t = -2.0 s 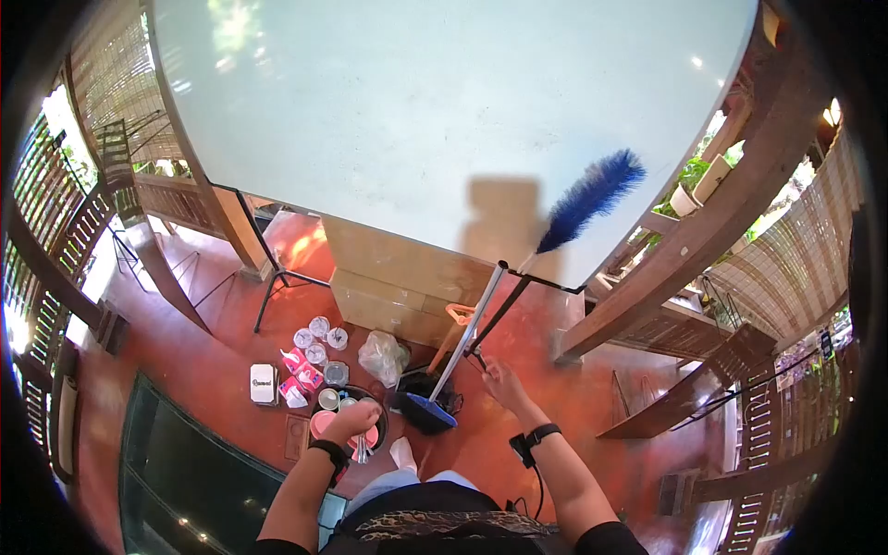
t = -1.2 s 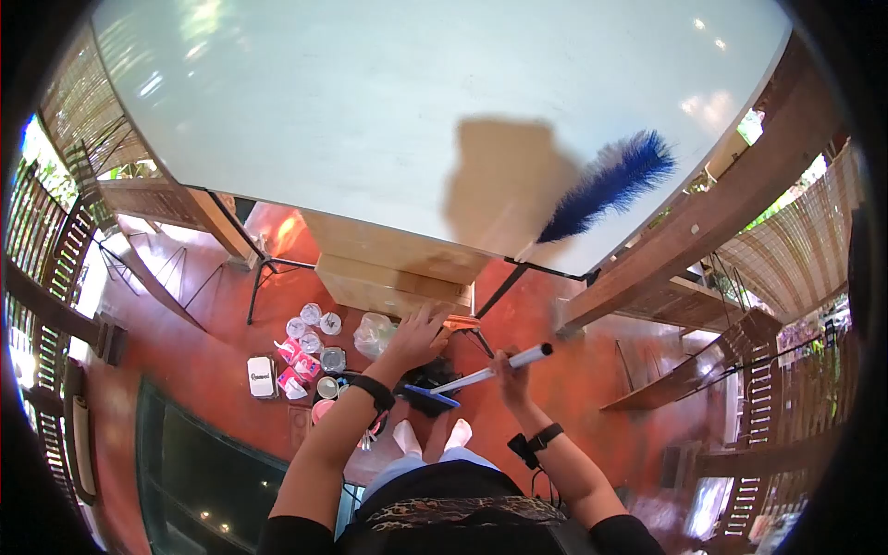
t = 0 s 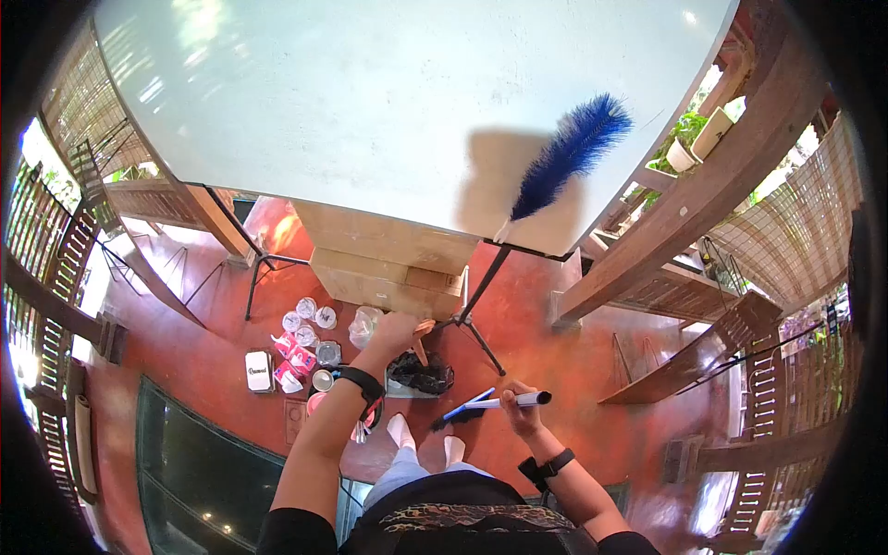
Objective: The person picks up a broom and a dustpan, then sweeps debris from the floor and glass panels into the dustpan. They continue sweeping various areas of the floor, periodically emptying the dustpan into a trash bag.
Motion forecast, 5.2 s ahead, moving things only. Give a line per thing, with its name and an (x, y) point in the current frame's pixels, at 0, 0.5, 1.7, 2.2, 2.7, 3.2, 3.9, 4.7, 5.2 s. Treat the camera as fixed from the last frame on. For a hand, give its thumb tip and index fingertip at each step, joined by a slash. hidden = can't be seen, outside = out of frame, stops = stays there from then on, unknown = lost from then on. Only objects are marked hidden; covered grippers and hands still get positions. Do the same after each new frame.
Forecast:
blue broom with silver handle: (486, 404) (477, 401) (474, 403) (476, 405) (475, 398) (475, 395) (479, 403) (482, 427) (402, 550)
grey dustpan with orange handle: (418, 366) (413, 358) (413, 361) (416, 365) (419, 366) (421, 366) (419, 365) (401, 438) (371, 553)
black plastic bag: (422, 373) (422, 373) (422, 373) (422, 373) (427, 367) (428, 369) (424, 358) (410, 426) (370, 541)
left hand: (428, 329)/(412, 329) (422, 315)/(410, 314) (417, 327)/(415, 318) (433, 331)/(428, 329) (441, 332)/(430, 334) (436, 340)/(433, 335) (409, 341)/(406, 338) (357, 504)/(359, 502) outside
right hand: (504, 392)/(504, 401) (485, 392)/(487, 399) (483, 396)/(483, 402) (485, 399)/(486, 405) (484, 386)/(485, 393) (487, 380)/(487, 389) (493, 391)/(493, 398) (486, 437)/(489, 442) outside

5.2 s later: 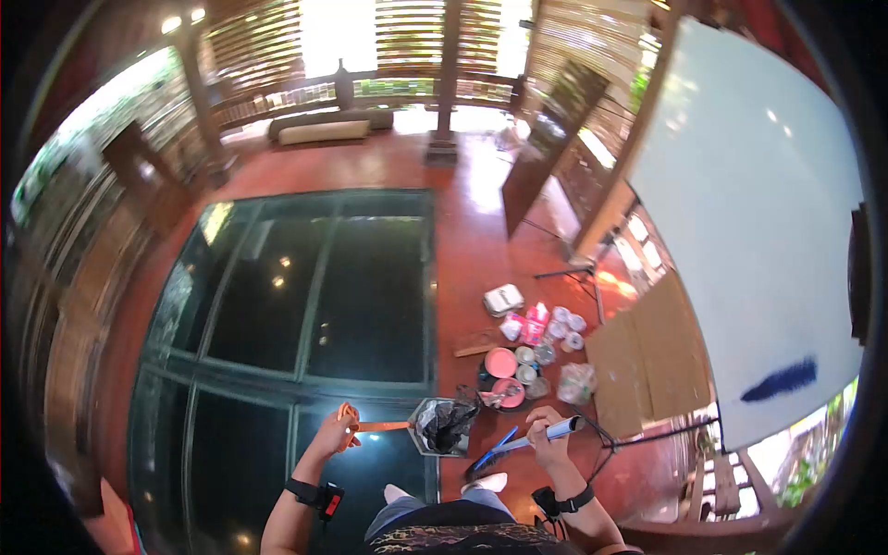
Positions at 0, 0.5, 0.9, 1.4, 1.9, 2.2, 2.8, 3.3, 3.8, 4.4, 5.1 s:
blue broom with silver handle: (513, 444) (286, 412) (196, 360) (135, 325) (96, 304) (81, 303) (61, 337) (52, 356) (57, 365) (54, 372) (52, 375)
grey dustpan with orange handle: (427, 426) (236, 436) (175, 420) (128, 395) (94, 371) (80, 362) (62, 385) (55, 398) (50, 403) stops
black plastic bag: (447, 423) (253, 434) (181, 398) (133, 369) (237, 404) (237, 404) (237, 404) (237, 404) (237, 404) hidden hidden
small white scrap: hidden hidden hidden (99, 403) (99, 403) (99, 403) (99, 403) (99, 403) (99, 403) (99, 403) (70, 403)
left hand: (352, 422)/(357, 421) (205, 460)/(209, 459) (160, 455)/(163, 455) (121, 433)/(123, 432) (86, 402)/(88, 403) (75, 392)/(76, 393) (60, 408)/(61, 408) (54, 419)/(54, 419) (49, 422)/(50, 423) (49, 418)/(52, 420) (49, 412)/(53, 415)
right hand: (534, 423)/(529, 424) (293, 381)/(297, 389) (193, 325)/(203, 333) (131, 298)/(139, 301) (94, 273)/(99, 279) (80, 276)/(84, 280) (57, 321)/(59, 320) (52, 345)/(52, 341) (57, 356)/(59, 357) (56, 369)/(58, 370) (50, 360)/(52, 360)

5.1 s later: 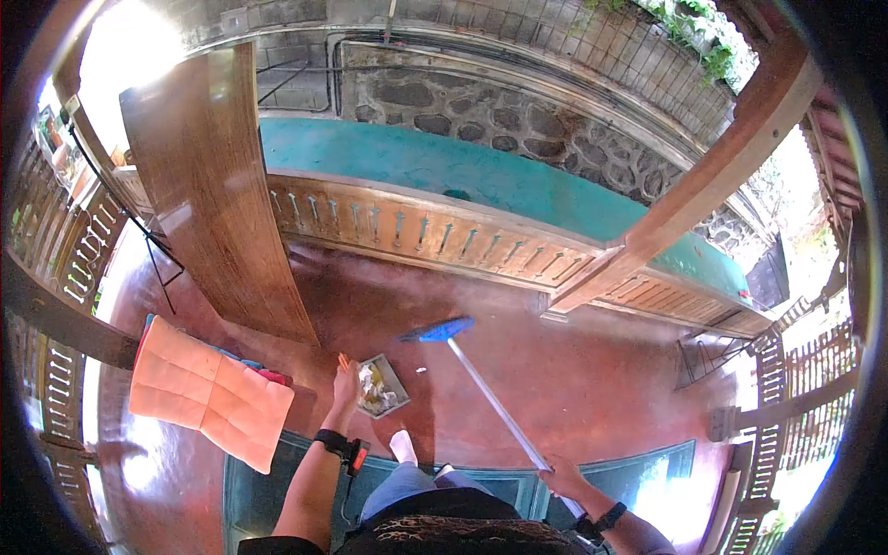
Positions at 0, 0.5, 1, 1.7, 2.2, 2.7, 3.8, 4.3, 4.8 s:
blue broom with silver handle: (486, 394) (551, 372) (491, 423) (483, 353) (412, 354) (391, 368) (453, 406) (425, 394) (424, 417)
grey dustpan with orange handle: (375, 386) (390, 393) (403, 400) (369, 415) (322, 417) (316, 423) (344, 430) (333, 436) (343, 448)
left hand: (354, 362)/(353, 370) (359, 367)/(360, 376) (388, 361)/(382, 371) (304, 439)/(312, 445) (273, 458)/(284, 458) (276, 427)/(284, 432) (299, 390)/(306, 400) (290, 407)/(295, 414) (284, 429)/(295, 438)
right hand: (540, 472)/(539, 467) (574, 434)/(577, 421) (538, 471)/(536, 463) (503, 393)/(503, 390) (475, 393)/(471, 383) (430, 407)/(434, 403) (491, 451)/(493, 443) (477, 425)/(471, 416) (482, 445)/(477, 440)

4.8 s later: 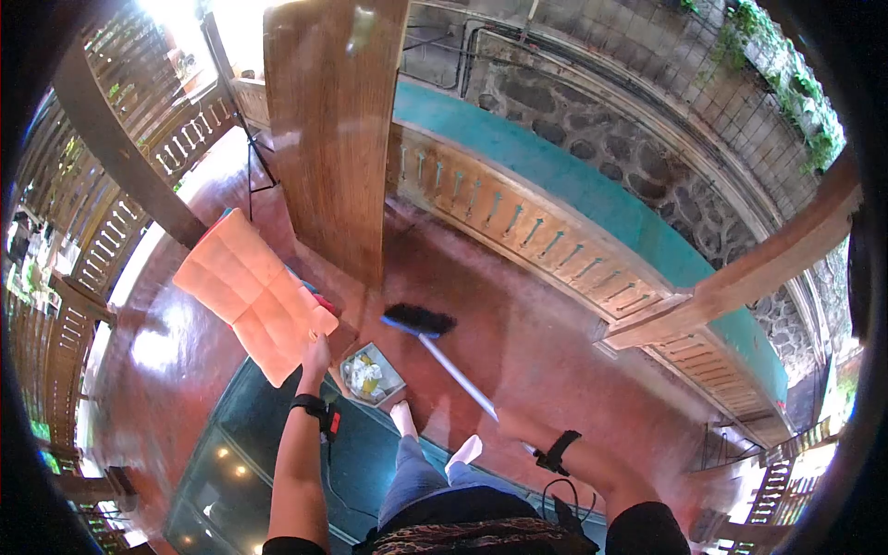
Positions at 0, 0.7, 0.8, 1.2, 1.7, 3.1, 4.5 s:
blue broom with silver handle: (457, 375) (590, 382) (586, 392) (514, 452) (419, 513) (547, 522) outside
grey dustpan with orange handle: (366, 376) (408, 415) (410, 428) (374, 469) (341, 494) (400, 497) outside
left hand: (320, 335)/(325, 350) (322, 408)/(333, 414) (331, 419)/(341, 425) (321, 451)/(330, 457) (312, 471)/(316, 472) (358, 487)/(361, 489) (462, 531)/(450, 529)
right hand: (498, 423)/(496, 417) (594, 427)/(599, 418) (590, 430)/(593, 424) (533, 506)/(536, 500) outside/(480, 550) outside outside

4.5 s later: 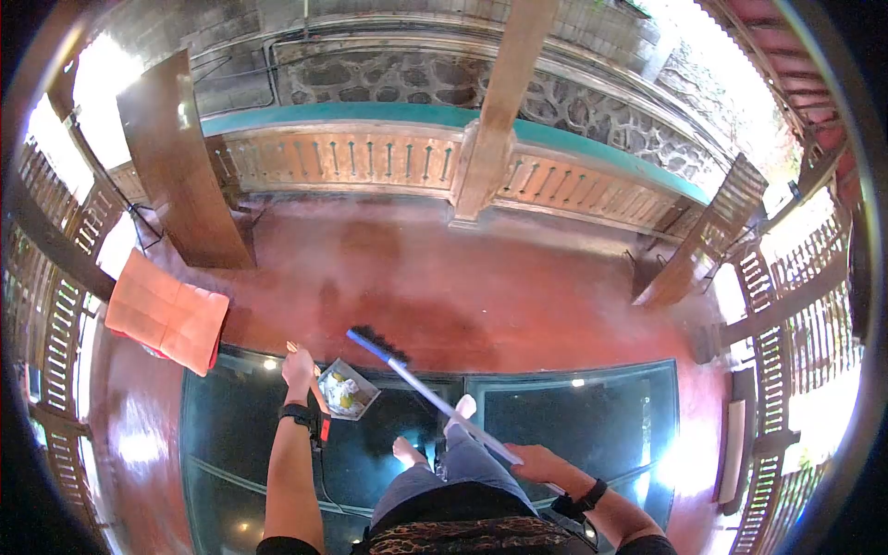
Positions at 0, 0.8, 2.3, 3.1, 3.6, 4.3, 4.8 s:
blue broom with silver handle: (436, 400) (567, 303) (557, 365) (564, 361) (605, 354) (601, 440) (597, 488)
grey dustpan with orange handle: (343, 391) (458, 359) (475, 355) (482, 360) (485, 368) (470, 444) (453, 533)
left hand: (299, 344)/(302, 359) (424, 333)/(423, 349) (449, 333)/(435, 341) (459, 333)/(444, 343) (466, 342)/(453, 354) (383, 446)/(386, 445) (393, 545)/(398, 546)
right hand: (514, 467)/(505, 447) (577, 336)/(578, 335) (616, 398)/(603, 389) (619, 394)/(609, 383) (617, 397)/(618, 394) (623, 493)/(623, 478) (616, 526)/(616, 522)

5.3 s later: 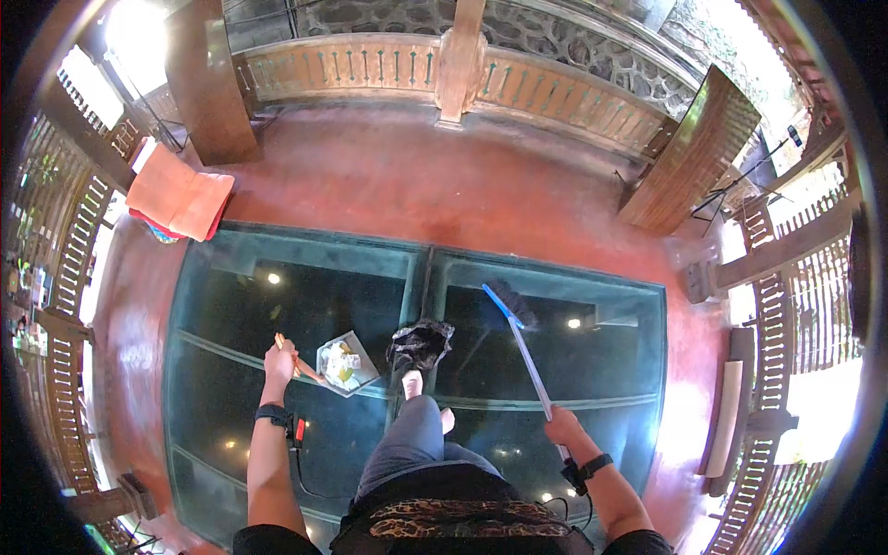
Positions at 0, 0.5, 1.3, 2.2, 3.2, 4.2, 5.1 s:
blue broom with silver handle: (529, 362) (424, 429) (391, 463) (614, 366) (656, 190) (617, 201) (617, 202)
grey dustpan with orange handle: (341, 365) (326, 386) (330, 377) (536, 284) (568, 190) (568, 185) (548, 199)
black plastic bag: (419, 345) (368, 354) (360, 354) (565, 268) (604, 165) (586, 158) (575, 165)
left hand: (286, 343)/(292, 352) (291, 348)/(294, 356) (291, 340)/(297, 349) (477, 266)/(477, 272) (552, 174)/(545, 186) (549, 164)/(539, 176) (530, 164)/(519, 177)
right hand: (549, 423)/(552, 415) (460, 476)/(460, 475) (430, 542)/(437, 517) (627, 448)/(627, 430) (675, 225)/(672, 226) (658, 225)/(647, 222) (676, 223)/(661, 220)

